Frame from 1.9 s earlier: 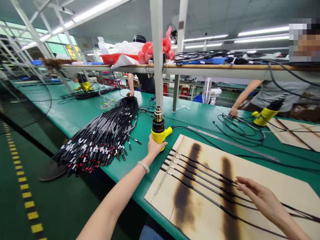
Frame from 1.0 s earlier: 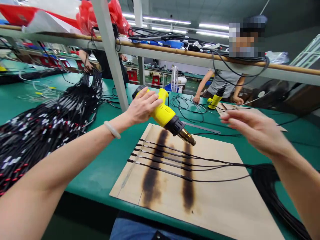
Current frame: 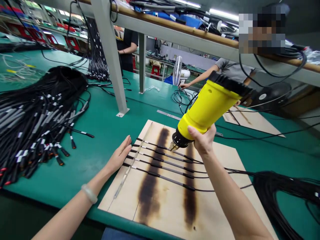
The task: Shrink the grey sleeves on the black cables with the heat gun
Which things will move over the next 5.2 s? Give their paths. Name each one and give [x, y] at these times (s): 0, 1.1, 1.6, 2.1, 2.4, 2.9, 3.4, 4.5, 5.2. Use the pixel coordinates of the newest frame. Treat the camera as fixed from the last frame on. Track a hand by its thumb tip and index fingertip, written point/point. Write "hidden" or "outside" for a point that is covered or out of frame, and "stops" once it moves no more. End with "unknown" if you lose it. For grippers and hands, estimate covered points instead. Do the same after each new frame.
yellow and black heat gun: [207, 109] [189, 110] [188, 110] [186, 110] [184, 109] [183, 109] [181, 108] [179, 108] [185, 116]
right hand: [188, 126]/[196, 114] [172, 127]/[183, 117] [171, 127]/[181, 117] [169, 128]/[179, 117] [167, 127]/[177, 117] [166, 127]/[176, 117] [164, 127]/[175, 115] [162, 127]/[170, 116] [170, 135]/[178, 120]

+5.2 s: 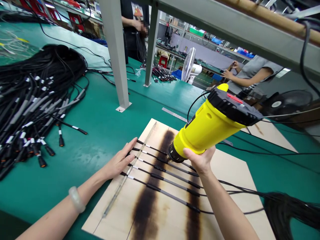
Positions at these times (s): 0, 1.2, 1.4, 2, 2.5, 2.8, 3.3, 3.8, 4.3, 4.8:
yellow and black heat gun: [206, 127] [199, 119] [198, 119] [198, 123] [199, 119] [199, 117] [202, 123] [214, 135] [212, 140] [203, 130]
left hand: [134, 154]/[137, 138] [133, 157]/[136, 138] [133, 157]/[136, 138] [133, 157]/[136, 138] [133, 157]/[136, 138] [133, 157]/[136, 138] [134, 157]/[136, 139] [136, 157]/[136, 138] [128, 167]/[130, 146] [129, 171]/[130, 148]
right hand: [182, 148]/[194, 129] [176, 140]/[187, 124] [175, 141]/[186, 124] [172, 146]/[182, 131] unknown

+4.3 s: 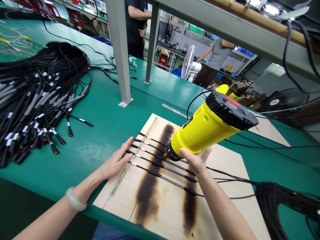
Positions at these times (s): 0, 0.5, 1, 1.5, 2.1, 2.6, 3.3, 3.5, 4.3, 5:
yellow and black heat gun: [205, 127] [198, 118] [193, 111] [194, 113] [199, 120] [198, 120] [207, 130] [208, 131] [200, 126] [199, 128]
right hand: [179, 148]/[188, 131] [174, 142]/[181, 130] [173, 132]/[183, 119] [173, 134]/[180, 122] [172, 144]/[183, 126] [170, 146]/[180, 127] [179, 156]/[192, 135] [180, 156]/[192, 135] [175, 151]/[187, 131] [175, 155]/[185, 131]

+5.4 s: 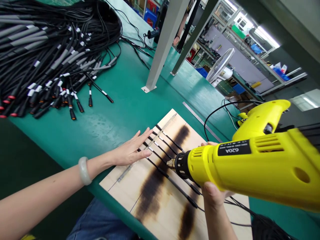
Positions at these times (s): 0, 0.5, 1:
yellow and black heat gun: [253, 161] [250, 156] [249, 152]

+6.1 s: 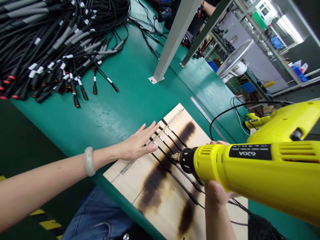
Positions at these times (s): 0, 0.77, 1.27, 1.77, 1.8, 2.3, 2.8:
yellow and black heat gun: [260, 167] [256, 142] [260, 127] [308, 164] [312, 166] [292, 167] [296, 168]
left hand: [157, 148]/[160, 125] [157, 147]/[160, 124] [156, 145]/[160, 123] [154, 138]/[161, 122] [154, 138]/[161, 121] [158, 137]/[164, 121] [158, 136]/[165, 121]
right hand: [201, 187]/[206, 156] [211, 157]/[230, 139] [215, 137]/[237, 126] unknown

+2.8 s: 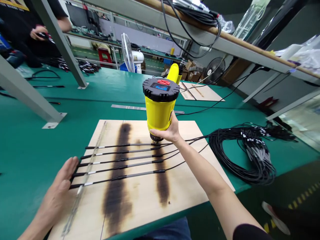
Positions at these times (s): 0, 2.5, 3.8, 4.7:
yellow and black heat gun: [160, 109] [172, 107] [174, 118] [177, 108]
right hand: [150, 133]/[162, 113] [159, 126]/[171, 111] [160, 142]/[170, 121] [161, 130]/[175, 115]

